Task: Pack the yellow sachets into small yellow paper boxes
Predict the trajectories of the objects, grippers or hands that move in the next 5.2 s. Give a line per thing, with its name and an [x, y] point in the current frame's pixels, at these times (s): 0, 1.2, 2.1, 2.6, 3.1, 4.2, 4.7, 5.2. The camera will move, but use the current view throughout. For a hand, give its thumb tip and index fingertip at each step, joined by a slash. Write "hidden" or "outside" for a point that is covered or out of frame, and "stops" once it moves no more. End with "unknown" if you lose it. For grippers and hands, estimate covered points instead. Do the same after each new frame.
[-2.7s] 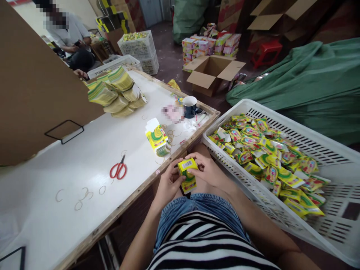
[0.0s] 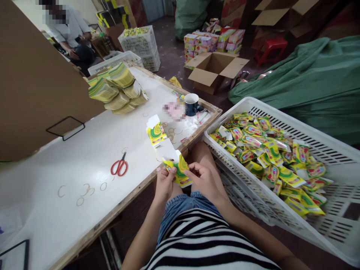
small yellow paper box: [178, 168] [187, 173] hidden hidden hidden hidden hidden hidden
pink smartphone: [174, 110] [174, 110] [174, 110] [170, 108] hidden [168, 109] stops
left hand: [176, 167]/[179, 164] [184, 175]/[183, 162] [181, 167]/[174, 154] [142, 169]/[138, 164] [147, 166]/[144, 162] [149, 165]/[146, 161] [149, 165]/[147, 162] [150, 166]/[149, 163]
right hand: [184, 171]/[185, 173] [190, 170]/[187, 158] [217, 144]/[219, 138] [167, 116]/[170, 108] unknown

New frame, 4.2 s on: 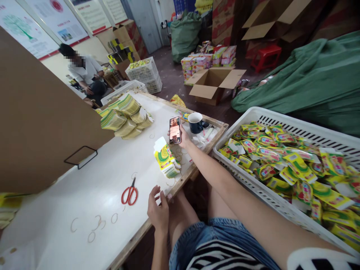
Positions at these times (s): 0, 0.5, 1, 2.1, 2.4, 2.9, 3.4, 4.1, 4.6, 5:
small yellow paper box: [164, 155] [164, 155] [164, 155] [164, 155] [164, 155] [164, 155] [162, 156] [166, 162] [189, 194] [190, 198]
left hand: [161, 192]/[157, 187] [161, 192]/[158, 187] [162, 192]/[160, 188] [163, 192]/[163, 189] [163, 192]/[163, 190] [163, 193]/[164, 190] [163, 192]/[163, 188] [172, 171]/[170, 164] [181, 201]/[180, 185] [190, 201]/[196, 194]
right hand: [181, 124]/[171, 127] [180, 123]/[169, 126] [180, 124]/[169, 127] [179, 126]/[170, 127] [171, 126]/[169, 126] [171, 132]/[173, 128] [165, 148]/[168, 144] [178, 162]/[177, 160] [194, 189]/[196, 181] [192, 199]/[190, 196]

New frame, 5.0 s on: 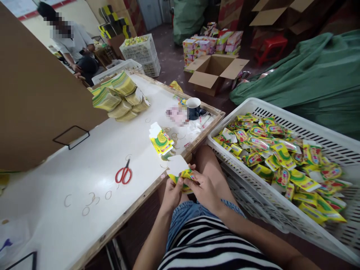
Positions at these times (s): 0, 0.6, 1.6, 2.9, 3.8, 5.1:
small yellow paper box: [181, 175] [182, 175] [194, 191] hidden hidden hidden
small yellow paper box: [161, 140] [161, 140] [161, 140] [162, 139] [188, 177] [192, 187]
left hand: [181, 178]/[187, 173] [178, 180]/[181, 169] [189, 191]/[185, 178] [184, 162]/[176, 147] [183, 182]/[192, 171] [190, 187]/[187, 172]
right hand: [184, 176]/[181, 175] [188, 176]/[185, 173] [195, 178]/[194, 180] [222, 155]/[219, 149] [193, 175]/[193, 173] [197, 172]/[192, 167]

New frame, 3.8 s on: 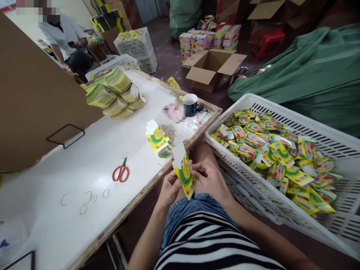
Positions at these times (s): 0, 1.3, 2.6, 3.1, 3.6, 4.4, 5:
small yellow paper box: [184, 174] [189, 184] hidden hidden hidden hidden hidden
small yellow paper box: [157, 137] [157, 137] [156, 136] [183, 168] [182, 168] [191, 184] [192, 183]
left hand: [179, 180]/[188, 168] [187, 184]/[183, 169] [158, 150]/[161, 146] [177, 172]/[180, 160] [181, 171]/[182, 163] [189, 185]/[185, 167] [191, 183]/[185, 167]
right hand: [189, 172]/[189, 170] [193, 169]/[189, 164] [204, 155]/[199, 154] [193, 167]/[194, 164] [187, 173]/[188, 176] [197, 166]/[193, 158] [193, 172]/[189, 166]

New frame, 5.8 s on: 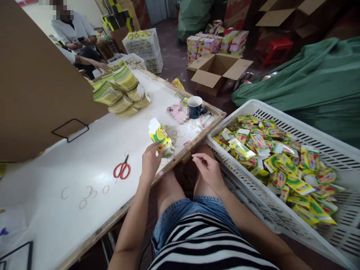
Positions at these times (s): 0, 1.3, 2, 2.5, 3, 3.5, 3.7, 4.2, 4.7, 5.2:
small yellow paper box: [159, 137] [177, 164] [191, 185] [191, 178] [199, 178] hidden hidden hidden hidden hidden
small yellow paper box: hidden [158, 135] [158, 135] [158, 135] [158, 135] [161, 135] [162, 136] [174, 161] [181, 159] [189, 179]
left hand: [164, 150]/[164, 145] [176, 168]/[179, 164] [188, 188]/[182, 164] [189, 181]/[187, 165] [193, 177]/[191, 161] [173, 154]/[168, 141] [171, 156]/[167, 143] [167, 165]/[176, 160] [180, 167]/[171, 154] [186, 182]/[179, 159]
right hand: [194, 156]/[191, 155] [183, 169]/[183, 170] [192, 169]/[192, 173] [192, 173]/[189, 164] [203, 165]/[199, 162] [181, 141]/[181, 137] [167, 139]/[167, 135] [181, 164]/[182, 161] [187, 167]/[189, 166] [191, 167]/[188, 167]

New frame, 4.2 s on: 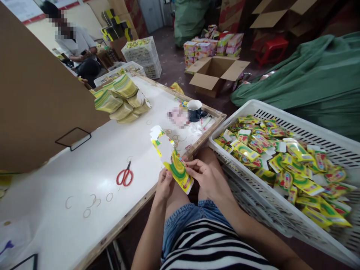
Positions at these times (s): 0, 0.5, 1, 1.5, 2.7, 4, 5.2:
small yellow paper box: [177, 167] [185, 165] [193, 185] [194, 181] hidden hidden hidden
small yellow paper box: [157, 140] [157, 140] [157, 140] [157, 140] [163, 142] [167, 147] [202, 182]
left hand: [171, 171]/[180, 166] [184, 172]/[174, 159] [191, 188]/[183, 165] [191, 183]/[188, 166] [171, 154]/[168, 145] [162, 158]/[158, 149] [193, 185]/[184, 160]
right hand: [185, 169]/[186, 167] [191, 172]/[192, 171] [195, 173]/[192, 172] [195, 176]/[191, 166] [228, 155]/[230, 150] [175, 144]/[177, 144] [201, 173]/[194, 168]

